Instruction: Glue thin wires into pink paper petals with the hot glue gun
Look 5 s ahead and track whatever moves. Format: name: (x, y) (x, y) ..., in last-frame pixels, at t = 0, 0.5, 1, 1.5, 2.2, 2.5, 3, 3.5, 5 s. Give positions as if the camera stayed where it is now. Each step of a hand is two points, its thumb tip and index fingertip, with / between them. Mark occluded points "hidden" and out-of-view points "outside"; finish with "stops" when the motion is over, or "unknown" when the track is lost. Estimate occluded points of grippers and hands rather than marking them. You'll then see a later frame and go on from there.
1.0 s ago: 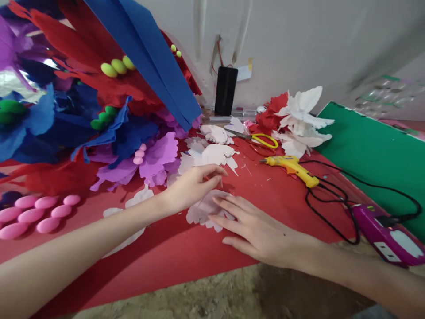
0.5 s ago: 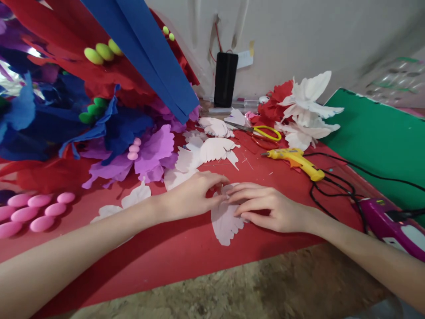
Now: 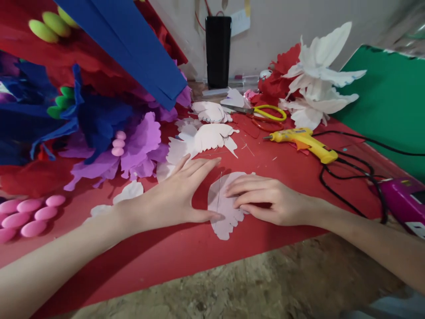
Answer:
thin wire: (219, 192) (218, 197) (221, 202) (220, 201) (220, 201) (221, 206) stops
left hand: (222, 217)/(221, 167) (223, 237)/(226, 170) (225, 239)/(226, 170) (224, 239)/(226, 175) (226, 235)/(224, 176) (227, 234)/(226, 180) (226, 233)/(223, 176) (221, 233)/(224, 178) (221, 237)/(223, 182)

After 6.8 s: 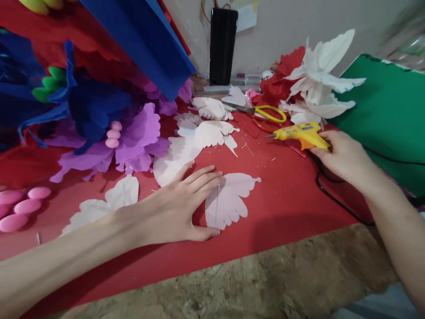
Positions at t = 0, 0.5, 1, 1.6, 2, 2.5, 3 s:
yellow hot glue gun: (303, 135) (292, 137) (264, 158) (253, 176) (254, 179) (259, 173) (266, 163)
right hand: (311, 149)/(311, 140) (289, 163)/(299, 140) (259, 184)/(281, 164) (258, 188)/(284, 183) (260, 189)/(280, 187) (265, 184)/(284, 182) (270, 177)/(276, 164)

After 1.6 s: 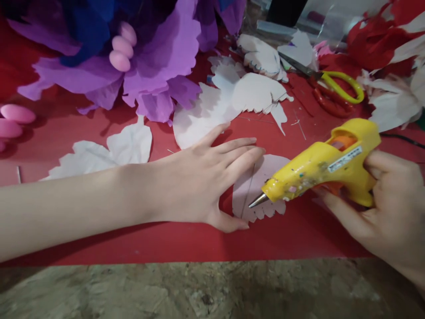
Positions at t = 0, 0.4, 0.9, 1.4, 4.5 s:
yellow hot glue gun: (329, 165) (326, 169) (333, 162) (343, 151) (333, 158)
right hand: (314, 182)/(363, 187) (315, 184)/(350, 189) (321, 178)/(356, 185) (330, 172)/(338, 156) (297, 180)/(341, 171)

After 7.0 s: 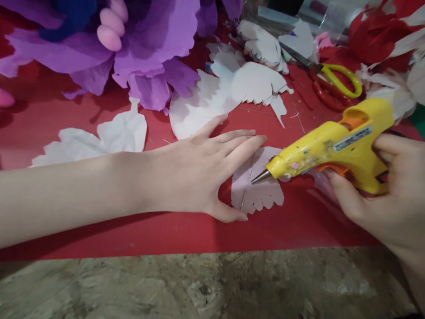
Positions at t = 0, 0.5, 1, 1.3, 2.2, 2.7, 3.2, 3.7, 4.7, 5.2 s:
yellow hot glue gun: (337, 145) (343, 140) (351, 135) (335, 139) (363, 119) (359, 117) (377, 131) stops
pale pink paper petal: (259, 84) (259, 84) (259, 84) (259, 84) (259, 84) (259, 84) (258, 65) (256, 37) (292, 150) (286, 187)
left hand: (245, 218)/(261, 146) (246, 217)/(262, 144) (245, 217)/(263, 146) (245, 218)/(261, 145) (244, 222)/(259, 151) (244, 227)/(265, 144) (246, 225)/(264, 144) (262, 149)/(263, 133) unknown
right hand: (319, 165)/(345, 161) (329, 161)/(367, 169) (304, 160)/(346, 158) (303, 160)/(349, 163) (347, 137)/(400, 117) (336, 126)/(354, 100) (236, 99)/(227, 114) (304, 3)/(277, 30) (325, 115)/(300, 124) (286, 163)/(284, 173)

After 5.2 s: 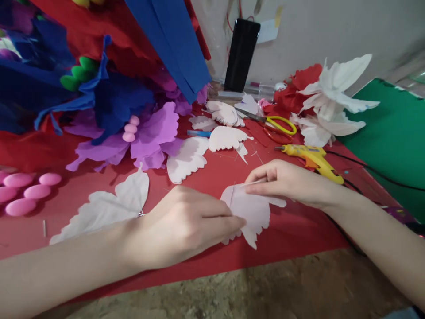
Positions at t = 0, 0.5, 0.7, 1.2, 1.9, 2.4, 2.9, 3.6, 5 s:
pale pink paper petal: (251, 211) (244, 210) (242, 209) (239, 208) (238, 208) (238, 208) (240, 208) (246, 207) (245, 197)
left hand: (233, 227)/(243, 229) (217, 218)/(228, 225) (216, 216)/(226, 226) (218, 215)/(223, 227) (217, 218)/(219, 229) (218, 222)/(219, 230) (215, 232)/(230, 229) (217, 235)/(238, 214) (216, 267)/(233, 240)
right hand: (241, 195)/(246, 200) (236, 190)/(244, 193) (237, 188)/(244, 191) (236, 185)/(242, 188) (237, 188)/(242, 189) (236, 188)/(241, 189) (236, 187)/(242, 189) (250, 177)/(246, 179) (250, 199)/(240, 189)

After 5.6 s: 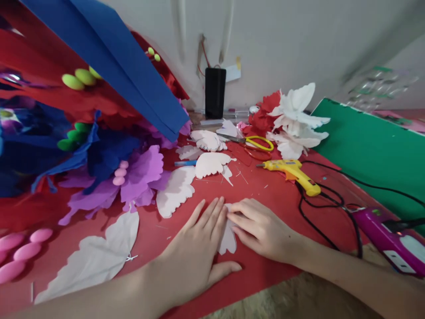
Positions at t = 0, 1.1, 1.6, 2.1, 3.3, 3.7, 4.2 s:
translucent glue stick: hidden hidden hidden (244, 51) (257, 102) (241, 139) (212, 84)
translucent glue stick: hidden hidden hidden (241, 74) (252, 110) (316, 124) (243, 130)
left hand: (247, 269)/(229, 214) (240, 262)/(227, 216) (237, 259)/(227, 215) (238, 260)/(232, 215) (207, 176)/(209, 191) (208, 179)/(206, 195) (191, 167)/(190, 186)
right hand: (235, 225)/(226, 219) (205, 130)/(208, 123) (204, 110)/(206, 102) (252, 25)/(251, 17) (254, 92)/(250, 99) (224, 180)/(223, 189) (233, 123)/(232, 125)

